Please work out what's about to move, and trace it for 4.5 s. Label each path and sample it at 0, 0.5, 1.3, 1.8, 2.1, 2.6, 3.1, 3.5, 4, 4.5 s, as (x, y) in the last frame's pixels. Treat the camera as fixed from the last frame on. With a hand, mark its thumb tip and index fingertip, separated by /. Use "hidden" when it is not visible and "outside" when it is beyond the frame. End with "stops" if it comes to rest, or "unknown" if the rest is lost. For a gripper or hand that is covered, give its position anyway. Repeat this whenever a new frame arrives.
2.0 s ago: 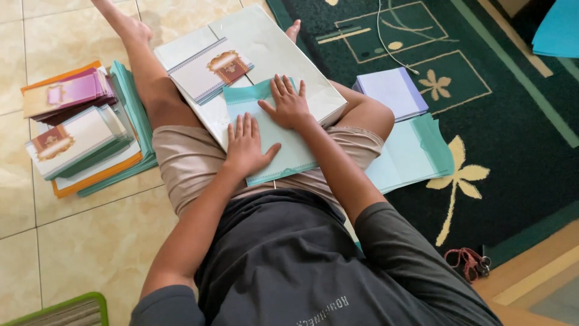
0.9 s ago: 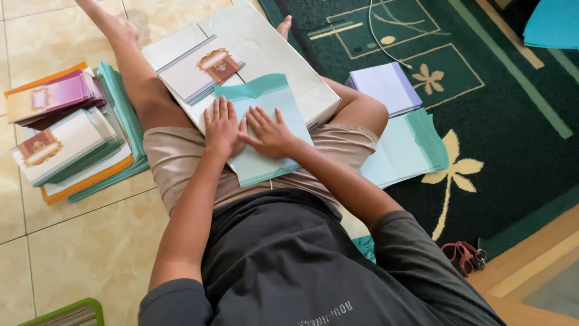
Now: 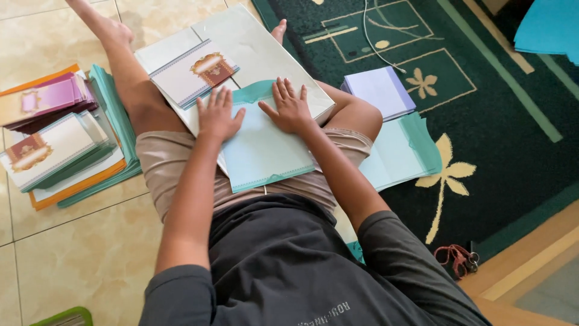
teal and white invitation card: (268, 136) (264, 131) (266, 128) (263, 123) (262, 124) (263, 124) (263, 124) (279, 129) (409, 158) (420, 165)
left hand: (245, 110)/(229, 93) (248, 133)/(229, 113) (247, 132)/(225, 110) (252, 109)/(236, 87) (238, 97)/(214, 76) (266, 145)/(246, 119) (263, 162)/(246, 133) (265, 156)/(259, 136) (259, 156)/(256, 134) (258, 156)/(254, 135)
right hand: (259, 104)/(274, 85) (254, 118)/(269, 89) (260, 96)/(271, 70) (270, 109)/(284, 81) (269, 110)/(284, 81) (269, 109)/(284, 83) (307, 94)/(306, 94) (309, 130)/(311, 118) (413, 189)/(420, 184) (421, 190)/(431, 188)

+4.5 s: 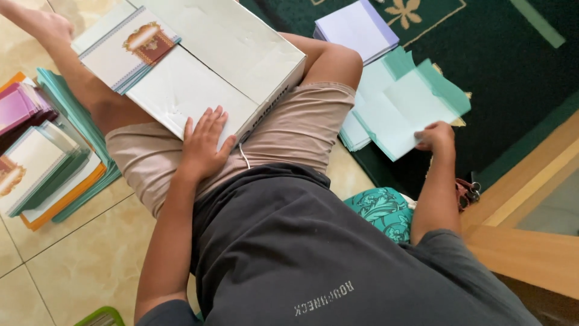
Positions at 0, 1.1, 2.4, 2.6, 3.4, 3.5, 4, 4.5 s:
teal and white invitation card: (412, 109) (382, 103) (377, 97) stops
teal and white invitation card: (128, 50) (128, 50) (143, 62) (138, 63) (213, 65) (214, 67) (228, 80) (232, 98)
left hand: (235, 138)/(226, 115) (200, 119)/(197, 110) (160, 81)/(150, 82) (151, 80)/(145, 84) (199, 77)/(187, 54) (187, 77)/(188, 63) (222, 95)/(223, 78) (212, 96)/(212, 70)
right hand: (416, 136)/(426, 131) (403, 94)/(397, 99) (230, 87)/(235, 79) (229, 89)/(236, 81) (229, 81)/(246, 37) (229, 81)/(245, 37) (256, 60)/(240, 59) (263, 82)/(266, 46)

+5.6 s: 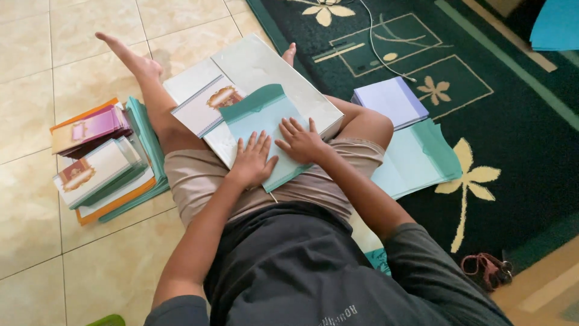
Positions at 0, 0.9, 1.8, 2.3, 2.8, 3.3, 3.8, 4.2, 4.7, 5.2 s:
teal and white invitation card: (269, 137) (264, 143) (267, 150) (262, 148) (270, 152) (270, 156) (267, 157) (271, 160) (272, 156) (278, 155)
left hand: (278, 157)/(269, 139) (262, 153)/(250, 135) (247, 121)/(233, 108) (263, 164)/(253, 145) (265, 166)/(254, 149) (255, 126)/(243, 111) (271, 163)/(255, 144) (272, 164)/(256, 146) (278, 161)/(264, 141) (276, 127)/(264, 112)
right hand: (278, 141)/(281, 126) (266, 149)/(269, 132) (263, 149)/(270, 130) (259, 146)/(270, 127) (273, 130)/(283, 111) (277, 140)/(285, 121) (266, 143)/(274, 125) (265, 123)/(272, 105) (300, 164)/(309, 141) (305, 164)/(311, 140)

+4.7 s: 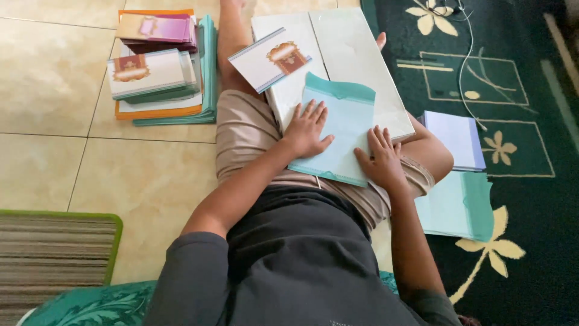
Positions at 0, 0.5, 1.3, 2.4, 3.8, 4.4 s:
teal and white invitation card: (334, 130) (338, 131) (332, 129) (481, 203) (450, 200) (464, 200)
teal and white invitation card: (270, 60) (270, 60) (270, 60) (270, 60) (270, 60) (307, 88)
left hand: (332, 137)/(325, 111) (343, 103)/(336, 82) (315, 125)/(307, 99) (319, 119)/(322, 113) (310, 116)/(310, 102) (294, 101)/(288, 106)
right hand: (355, 150)/(371, 130) (360, 152)/(375, 131) (341, 96)/(359, 78) (453, 226)/(477, 225) (436, 220)/(446, 218) (393, 160)/(399, 142)

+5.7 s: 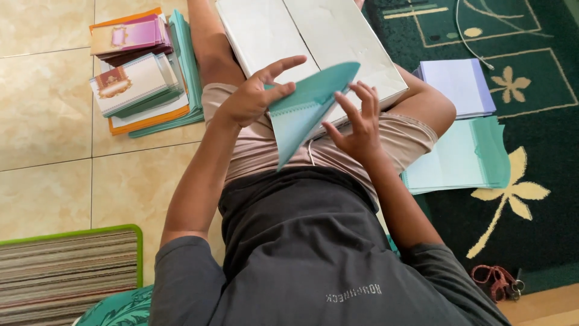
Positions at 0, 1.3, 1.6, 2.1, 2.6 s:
teal and white invitation card: (306, 107) (316, 82) (319, 82) (316, 86) (308, 84)
left hand: (295, 89)/(305, 59) (317, 105)/(309, 79) (305, 59)/(296, 38) (297, 60)/(286, 37) (320, 112)/(309, 87)
right hand: (323, 120)/(335, 94) (320, 60)/(330, 39) (322, 62)/(330, 40) (310, 84)/(311, 65) (305, 55)/(307, 35)

